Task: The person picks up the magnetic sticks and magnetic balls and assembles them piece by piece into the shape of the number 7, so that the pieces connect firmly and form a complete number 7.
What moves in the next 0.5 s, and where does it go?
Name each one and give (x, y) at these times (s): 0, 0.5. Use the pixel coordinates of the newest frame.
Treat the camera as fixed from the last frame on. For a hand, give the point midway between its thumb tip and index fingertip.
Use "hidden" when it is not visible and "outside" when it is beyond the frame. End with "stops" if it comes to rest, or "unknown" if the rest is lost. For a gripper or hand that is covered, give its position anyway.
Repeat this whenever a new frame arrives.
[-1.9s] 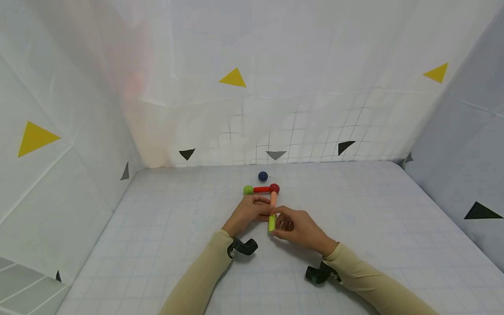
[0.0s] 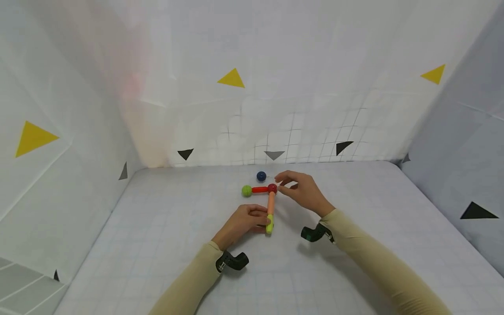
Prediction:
right hand: (282, 185) (275, 171)

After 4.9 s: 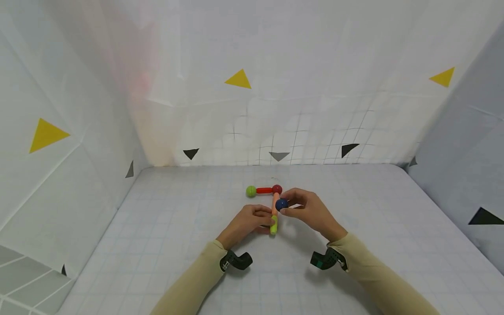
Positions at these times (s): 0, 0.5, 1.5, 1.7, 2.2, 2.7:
dark blue magnetic ball: (281, 205) (280, 213) (276, 229) (275, 231) (271, 236) (271, 237)
right hand: (285, 205) (283, 214) (279, 230) (278, 232) (276, 237) (275, 241)

